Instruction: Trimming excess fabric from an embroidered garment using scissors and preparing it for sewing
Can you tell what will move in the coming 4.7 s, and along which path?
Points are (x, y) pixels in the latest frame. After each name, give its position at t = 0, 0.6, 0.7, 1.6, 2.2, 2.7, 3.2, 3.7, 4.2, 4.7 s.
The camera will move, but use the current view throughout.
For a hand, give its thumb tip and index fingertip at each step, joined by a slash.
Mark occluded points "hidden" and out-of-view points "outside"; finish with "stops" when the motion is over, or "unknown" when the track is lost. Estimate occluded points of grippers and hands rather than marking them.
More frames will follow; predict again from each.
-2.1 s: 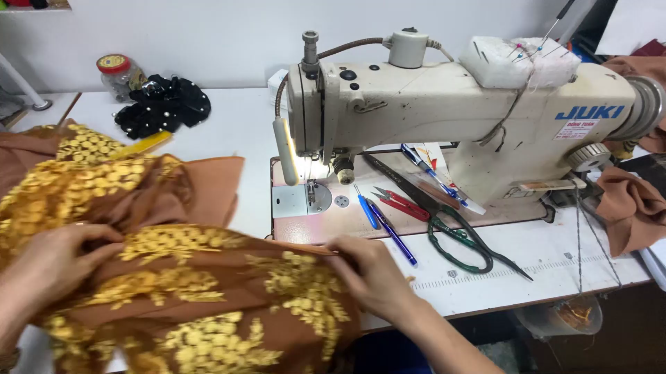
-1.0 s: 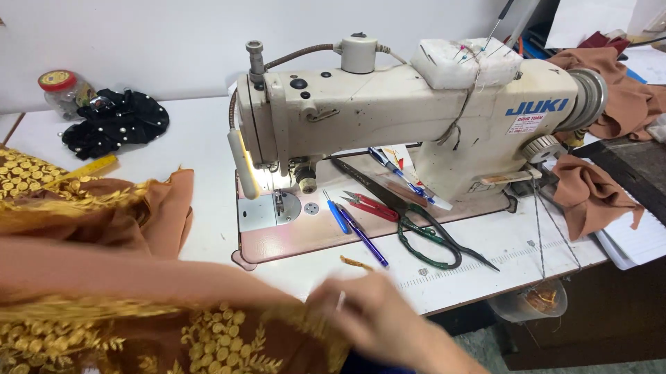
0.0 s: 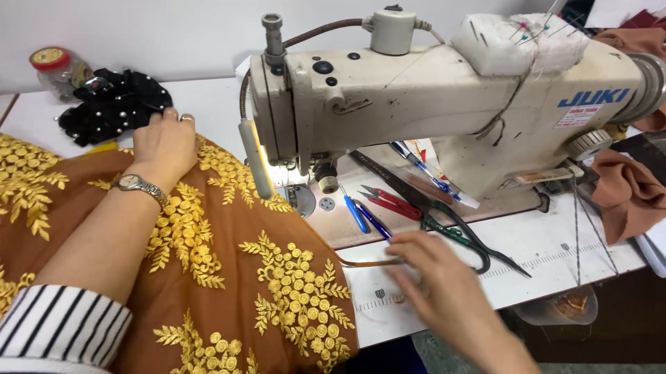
brown garment with gold embroidery: (172, 255) (121, 272) (121, 274) (129, 278) (123, 288) (129, 283) (143, 277) (131, 273) stops
large green-handled scissors: (429, 208) (429, 208) (429, 208) (430, 208) (443, 197) (514, 255) (491, 332) (429, 330) (406, 325) (403, 327)
thin brown fabric strip: (380, 263) (404, 246) stops
left hand: (186, 141)/(186, 127) (254, 249)/(258, 203) (256, 240)/(265, 198) (365, 360)/(344, 326) (348, 321)/(334, 321) (334, 321)/(332, 312) (334, 316)/(337, 309) (334, 322)/(339, 312) stops
right hand: (389, 275)/(381, 254) (276, 360)/(268, 296) (289, 349)/(285, 284) (463, 245)/(438, 207) (457, 229)/(445, 181) (525, 306)/(509, 275) (528, 366)/(517, 320) outside/(449, 331) (404, 349)/(392, 340) outside/(408, 340)

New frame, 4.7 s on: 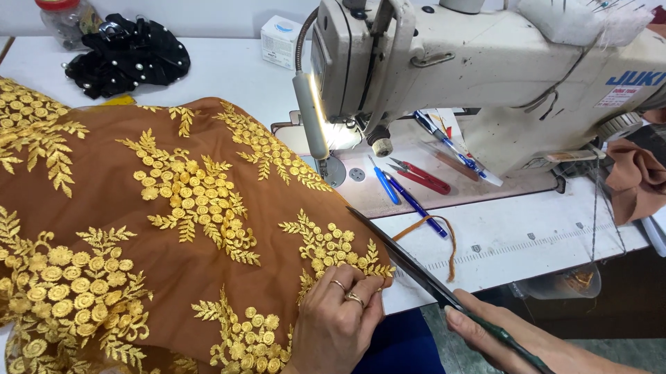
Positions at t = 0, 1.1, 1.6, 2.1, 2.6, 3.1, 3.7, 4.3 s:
large green-handled scissors: (442, 294) (439, 290) (415, 266) (408, 261) (399, 248) (396, 245) (396, 245) (380, 229)
right hand: (478, 370)/(446, 306) (438, 308)/(454, 338) (419, 273)/(434, 312) (406, 271)/(413, 300) (400, 248)/(419, 285) (393, 245)/(415, 282) (401, 241)/(412, 285) (376, 226)/(411, 262)

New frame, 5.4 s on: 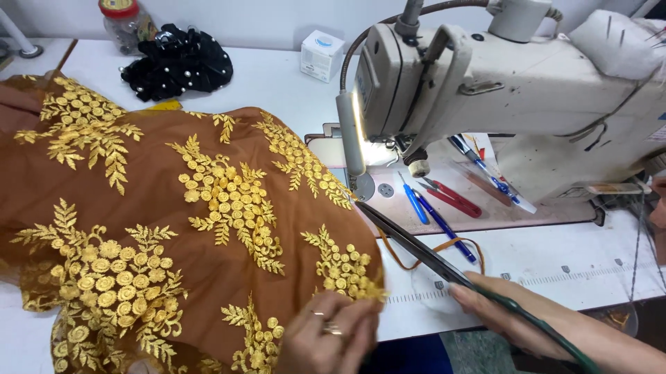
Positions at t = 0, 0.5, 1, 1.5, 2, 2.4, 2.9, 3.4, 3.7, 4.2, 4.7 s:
brown garment with gold embroidery: (193, 229) (148, 233) (163, 262) (161, 256) (183, 251) (157, 266) (147, 268) (156, 280) (169, 284) (176, 287) (132, 255)
large green-handled scissors: (458, 278) (495, 290) (428, 313) (418, 306) (529, 240) (505, 209) stops
left hand: (369, 309)/(371, 301) (305, 307)/(294, 258) (386, 348)/(380, 343) (271, 281)/(280, 269) (209, 251)/(196, 213) (192, 267)/(179, 229) (290, 230)/(319, 221) (340, 264)/(325, 258) (214, 228)/(211, 228) (38, 125)/(56, 130) outside
right hand: (451, 289)/(465, 310) (538, 364)/(497, 305) (424, 343)/(440, 343) (416, 331)/(426, 333) (513, 264)/(521, 242) (498, 228)/(500, 195) (419, 272)/(422, 248) (372, 277)/(373, 281) (416, 265)/(413, 259) (408, 279)/(393, 278) (409, 340)/(414, 355)

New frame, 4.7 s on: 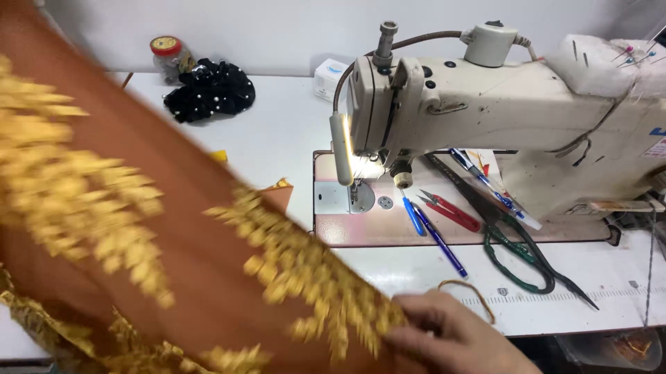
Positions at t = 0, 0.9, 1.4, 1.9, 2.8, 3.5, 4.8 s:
brown garment with gold embroidery: (151, 239) (211, 239) (225, 245) (227, 251) (231, 256) (235, 245) (236, 245)
large green-handled scissors: (495, 216) (495, 216) (495, 216) (504, 225) (562, 313) (493, 364) (465, 344)
thin brown fabric strip: (466, 287) (466, 287) (480, 276) (469, 280) stops
left hand: (117, 40)/(98, 43) (356, 314)/(356, 270) (389, 321)/(389, 311) (420, 343)/(407, 320) (414, 331)/(409, 327) stops
right hand: (379, 332)/(385, 348) (395, 288)/(413, 287) (473, 265)/(466, 262) (527, 265)/(507, 214) (560, 338)/(581, 345) outside (460, 366)/(451, 329)

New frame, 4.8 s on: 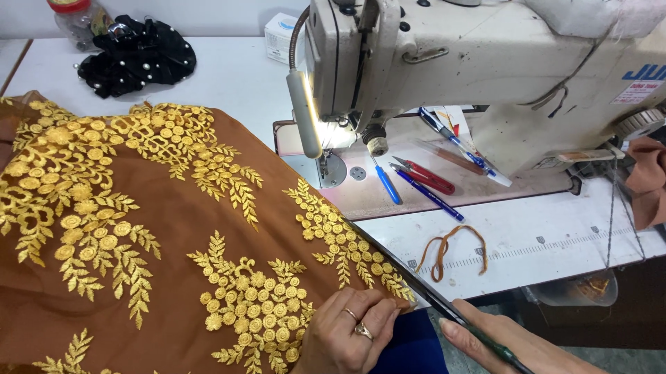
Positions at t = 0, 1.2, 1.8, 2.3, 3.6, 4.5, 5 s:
brown garment with gold embroidery: (182, 239) (178, 242) (178, 241) (172, 246) stops
large green-handled scissors: (445, 309) (415, 288) (415, 280) (390, 264) (374, 247) (351, 233) (347, 230)
left hand: (398, 307)/(392, 301) (397, 308)/(393, 301) (397, 305)/(391, 301) (393, 310)/(388, 311) (384, 308)/(387, 314) (384, 314)/(387, 318) (389, 313)/(390, 317)
right hand: (442, 331)/(429, 294) (408, 300)/(377, 284) (414, 290)/(395, 295) (412, 283)/(374, 268) (364, 250)/(390, 275) (339, 237)/(361, 262) (337, 232)/(363, 259)

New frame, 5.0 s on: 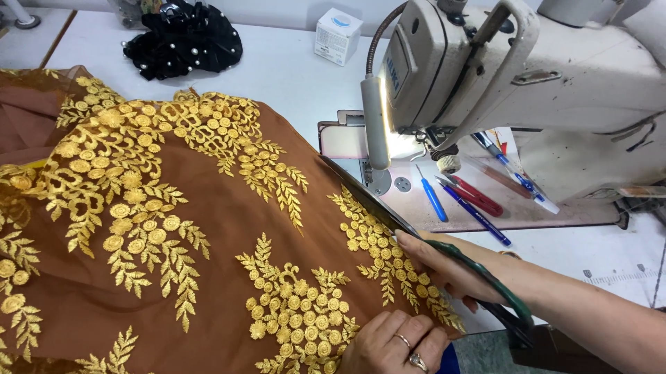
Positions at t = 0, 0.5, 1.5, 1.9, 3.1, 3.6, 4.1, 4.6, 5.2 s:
brown garment with gold embroidery: (221, 234) (219, 233) (233, 224) (190, 237) (176, 246) (177, 242) (196, 242) (195, 253) (196, 243)
large green-handled scissors: (414, 237) (394, 218) (553, 212) (532, 195) (555, 194) stops
left hand: (444, 327)/(445, 330) (449, 324)/(440, 327) (456, 322)/(453, 316) (366, 300)/(359, 295) (409, 365)/(413, 356) (344, 279)/(357, 259) (311, 160)/(289, 138) (331, 181)/(321, 187) (185, 148)/(198, 146)
right hand: (395, 236)/(418, 267) (375, 218)/(405, 254) (543, 243)/(558, 214) (529, 217)/(530, 183) (410, 299)/(381, 265) (378, 310)/(371, 265) (385, 313)/(372, 269) (380, 317)/(372, 268) (377, 323)/(368, 274)

